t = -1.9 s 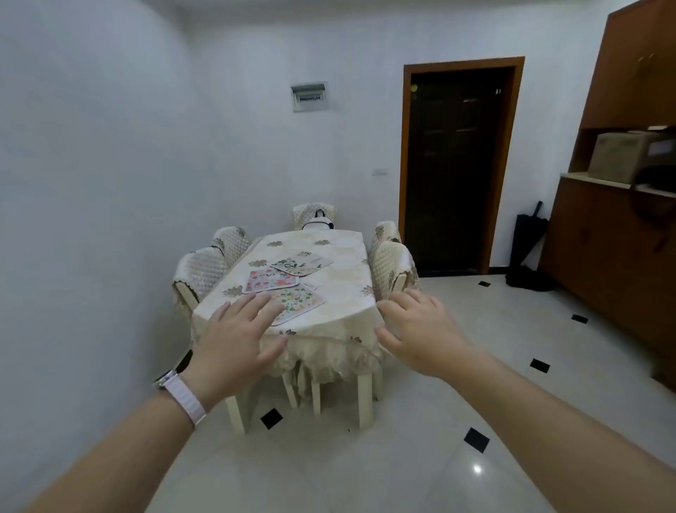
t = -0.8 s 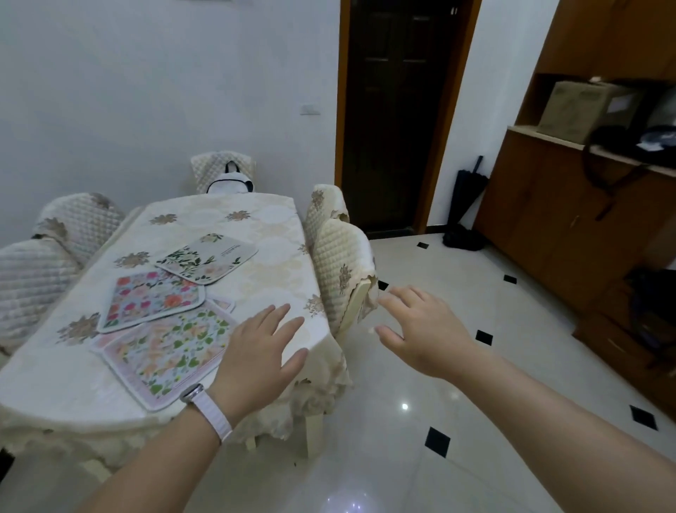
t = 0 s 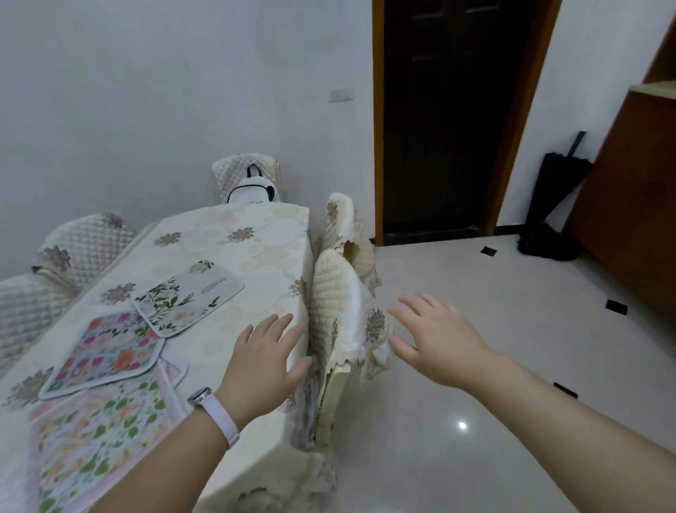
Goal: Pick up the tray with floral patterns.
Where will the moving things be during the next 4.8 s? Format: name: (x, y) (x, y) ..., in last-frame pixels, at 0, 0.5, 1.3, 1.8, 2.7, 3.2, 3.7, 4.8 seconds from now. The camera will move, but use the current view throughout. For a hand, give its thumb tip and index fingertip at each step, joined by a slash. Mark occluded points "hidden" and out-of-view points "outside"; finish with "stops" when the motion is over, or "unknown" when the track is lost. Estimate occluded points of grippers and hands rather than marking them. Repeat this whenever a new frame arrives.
white floral tray with "Beautiful" lettering: (189, 297) (189, 297) (189, 297) (189, 297) (189, 297) (189, 297) (190, 295) (236, 299)
left hand: (306, 358)/(301, 329) (316, 261)/(307, 253) (248, 249)/(228, 250) (275, 240)/(250, 244) (239, 277)/(221, 291) (218, 293)/(211, 311) (217, 300)/(215, 316) (255, 309)/(244, 314)
right hand: (390, 333)/(389, 309) (368, 250)/(364, 241) (290, 232)/(281, 229) (295, 221)/(282, 221) (259, 247)/(252, 249) (235, 265)/(233, 263) (226, 273)/(227, 271) (252, 257)/(251, 260)

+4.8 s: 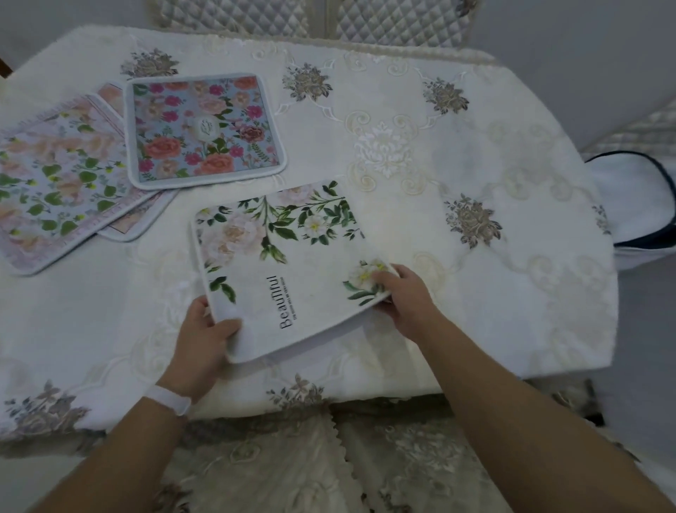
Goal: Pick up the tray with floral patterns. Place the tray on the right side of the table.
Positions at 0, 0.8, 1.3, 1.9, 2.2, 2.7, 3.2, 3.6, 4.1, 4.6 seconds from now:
white floral tray with "Beautiful" lettering: (290, 267) (288, 266) (318, 291) (458, 341) (614, 403) outside outside outside outside outside
left hand: (235, 320)/(224, 301) (218, 280)/(212, 258) (242, 299)/(238, 272) (364, 319)/(371, 284) (537, 387)/(545, 342) outside outside outside outside outside
right hand: (373, 275)/(371, 273) (355, 258)/(357, 249) (394, 289)/(394, 279) (579, 384)/(579, 367) outside outside outside outside outside outside

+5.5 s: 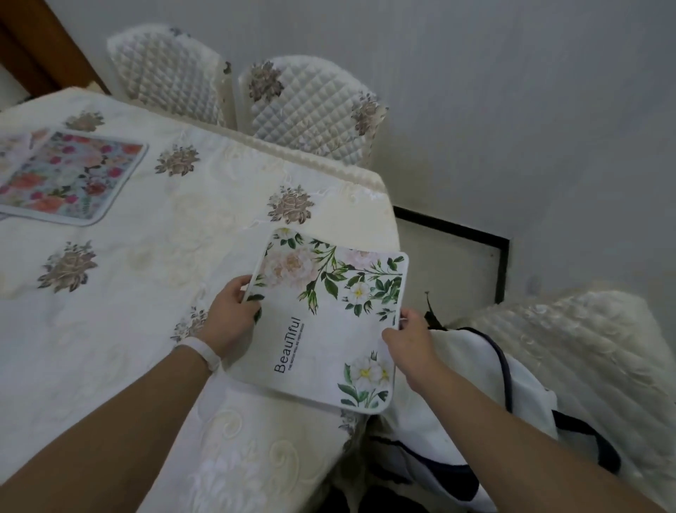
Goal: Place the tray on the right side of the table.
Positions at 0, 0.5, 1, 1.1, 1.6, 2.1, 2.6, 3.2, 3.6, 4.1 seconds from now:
white floral tray with "Beautiful" lettering: (320, 319) (305, 323) (309, 329) (307, 331) (308, 328) (309, 322) (310, 321) (305, 299) stops
left hand: (255, 303)/(261, 282) (240, 300)/(247, 279) (239, 308)/(235, 293) (238, 312)/(234, 296) (239, 375)/(224, 328) (225, 384)/(221, 334) (223, 384)/(221, 335) (176, 453)/(174, 408) outside unknown
right hand: (387, 331)/(388, 316) (366, 330)/(368, 321) (367, 341)/(372, 325) (368, 343)/(372, 328) (347, 398)/(363, 350) (342, 420)/(359, 365) (340, 422)/(356, 367) (268, 406)/(270, 380) outside outside

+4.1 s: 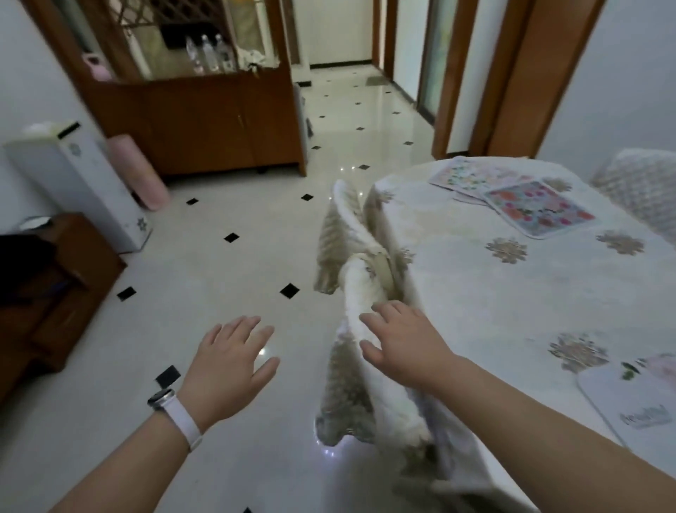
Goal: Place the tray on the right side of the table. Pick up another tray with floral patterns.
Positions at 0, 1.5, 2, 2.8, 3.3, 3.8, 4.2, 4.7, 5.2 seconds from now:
left hand: (272, 360)/(265, 337) (194, 177)/(194, 174) (218, 143)/(221, 143) (299, 100)/(304, 101) (344, 89)/(349, 90) (380, 86)/(388, 89) (411, 90)/(421, 92) (467, 98)/(476, 102) (494, 117)/(504, 123)
right hand: (366, 343)/(368, 327) (232, 157)/(241, 160) (244, 127)/(255, 130) (318, 99)/(327, 104) (365, 91)/(374, 92) (392, 83)/(402, 86) (413, 93)/(422, 97) (466, 111)/(477, 118) (485, 126)/(494, 135)

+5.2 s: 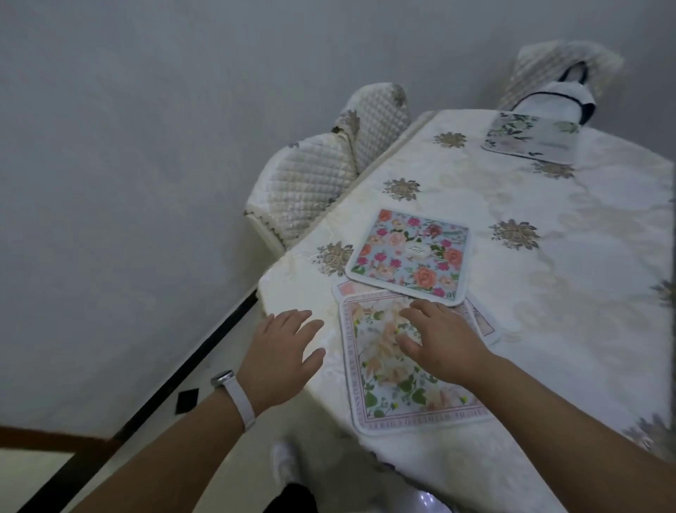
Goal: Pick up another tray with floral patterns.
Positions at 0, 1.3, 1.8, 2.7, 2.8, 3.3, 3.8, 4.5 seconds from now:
light blue tray with pink and orange roses: (412, 253) (406, 239) (412, 246) (408, 240) (404, 238) (412, 258) (528, 366) outside
left hand: (319, 352)/(317, 329) (370, 241)/(368, 236) (374, 239)/(361, 233) (367, 219)/(364, 216) (361, 216)/(358, 212) (361, 229)/(364, 218) (443, 304)/(451, 285) outside
right hand: (397, 333)/(400, 309) (431, 263)/(449, 267) (455, 262)/(469, 265) (449, 277)/(457, 274) (444, 278)/(452, 275) (436, 317)/(462, 306) (570, 475)/(639, 470) unknown

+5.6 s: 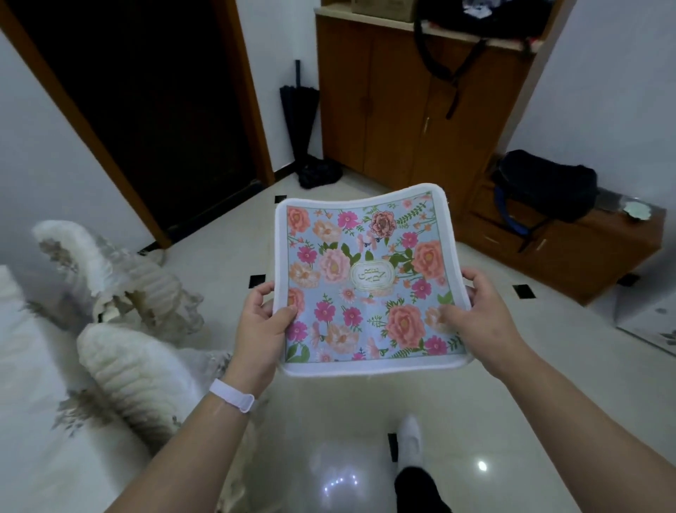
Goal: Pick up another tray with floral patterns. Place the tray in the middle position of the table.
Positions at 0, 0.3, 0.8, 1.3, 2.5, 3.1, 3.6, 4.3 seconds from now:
light blue tray with pink and orange roses: (370, 282) (341, 210) (240, 181) (121, 183) outside outside outside outside
left hand: (296, 304)/(285, 289) (281, 238)/(268, 230) (188, 225)/(173, 215) (75, 229)/(59, 230) outside outside outside (16, 346)/(2, 363)
right hand: (436, 307)/(448, 274) (394, 220)/(398, 194) (293, 181)/(288, 157) (175, 170)/(163, 153) (5, 199)/outside outside outside (23, 306)/(4, 311)

